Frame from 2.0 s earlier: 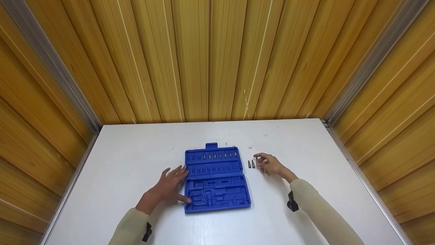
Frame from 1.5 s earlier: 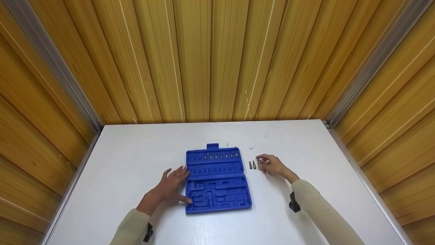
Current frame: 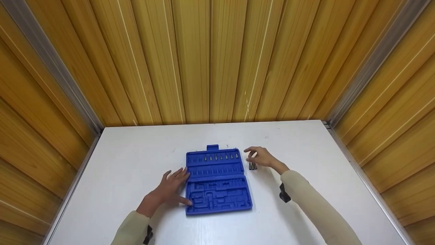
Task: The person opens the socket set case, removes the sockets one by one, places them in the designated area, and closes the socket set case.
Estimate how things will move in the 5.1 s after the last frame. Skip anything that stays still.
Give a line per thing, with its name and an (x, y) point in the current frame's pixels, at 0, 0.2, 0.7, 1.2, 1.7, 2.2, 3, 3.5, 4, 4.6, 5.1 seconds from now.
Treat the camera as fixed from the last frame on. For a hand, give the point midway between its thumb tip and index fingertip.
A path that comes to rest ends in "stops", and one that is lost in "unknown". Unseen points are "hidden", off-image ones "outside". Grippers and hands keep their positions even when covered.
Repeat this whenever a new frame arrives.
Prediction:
small metal bit socket: (205, 159) (205, 159) (205, 159) (206, 158) (206, 158) (208, 159) (230, 160) (248, 161) (257, 163) stops
right hand: (249, 158) (234, 157) (211, 159) (209, 159) (208, 162) (212, 163) (235, 163) (250, 164) (259, 165) (264, 168) (262, 168)

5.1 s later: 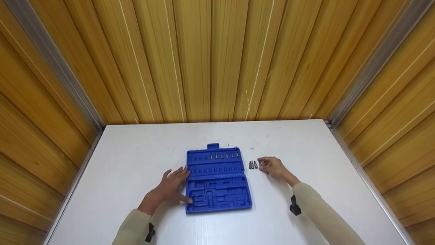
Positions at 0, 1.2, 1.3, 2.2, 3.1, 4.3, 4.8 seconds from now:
small metal bit socket: (211, 157) (211, 157) (211, 157) (211, 157) (212, 156) (217, 156) (233, 154)
right hand: (263, 167) (264, 163) (263, 161) (224, 157) (215, 158) (221, 158) (236, 156)

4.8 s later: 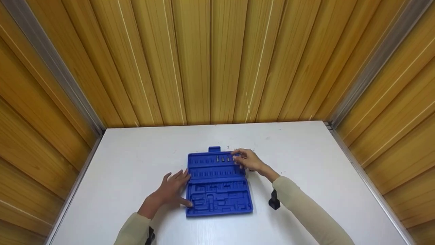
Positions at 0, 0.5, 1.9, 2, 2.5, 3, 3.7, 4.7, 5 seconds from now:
small metal bit socket: (233, 157) (246, 158) (266, 164) (266, 165) (265, 166) stops
right hand: (236, 158) (248, 161) (269, 167) (269, 168) (267, 167) (269, 167) (245, 157) (220, 158) (221, 158)

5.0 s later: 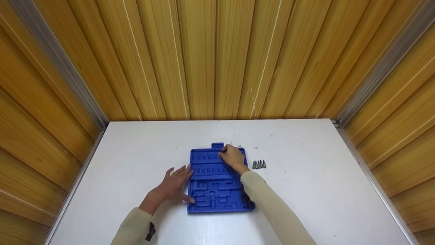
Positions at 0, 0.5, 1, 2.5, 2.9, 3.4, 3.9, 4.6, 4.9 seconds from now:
small metal bit socket: (221, 154) (221, 154) (222, 152) (246, 154) (258, 155) (267, 159) (269, 160) (271, 160) (272, 163)
right hand: (224, 155) (224, 156) (224, 156) (248, 157) (260, 158) (270, 162) (271, 163) (275, 163) (275, 165)

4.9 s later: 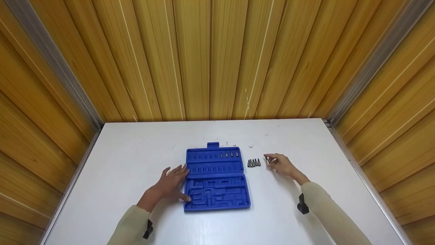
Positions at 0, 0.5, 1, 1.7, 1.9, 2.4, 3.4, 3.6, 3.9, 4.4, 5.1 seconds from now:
small metal bit socket: (222, 155) (222, 155) (222, 155) (222, 155) (222, 155) (222, 155) (222, 153) (222, 150) (224, 150) (233, 151) (249, 155)
right hand: (269, 163) (269, 164) (265, 164) (236, 157) (228, 155) (225, 156) (226, 157) (225, 154) (227, 153) (235, 153) (251, 159)

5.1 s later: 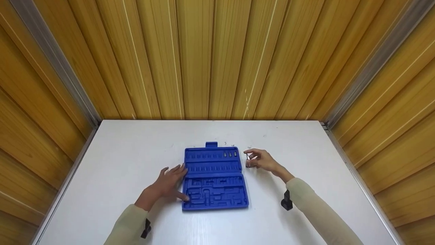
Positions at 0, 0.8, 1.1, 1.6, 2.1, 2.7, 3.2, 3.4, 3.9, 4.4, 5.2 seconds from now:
small metal bit socket: (247, 156) (265, 158) (265, 162) stops
right hand: (249, 160) (268, 161) (268, 164) (266, 164) (264, 160) (242, 160) (230, 159) stops

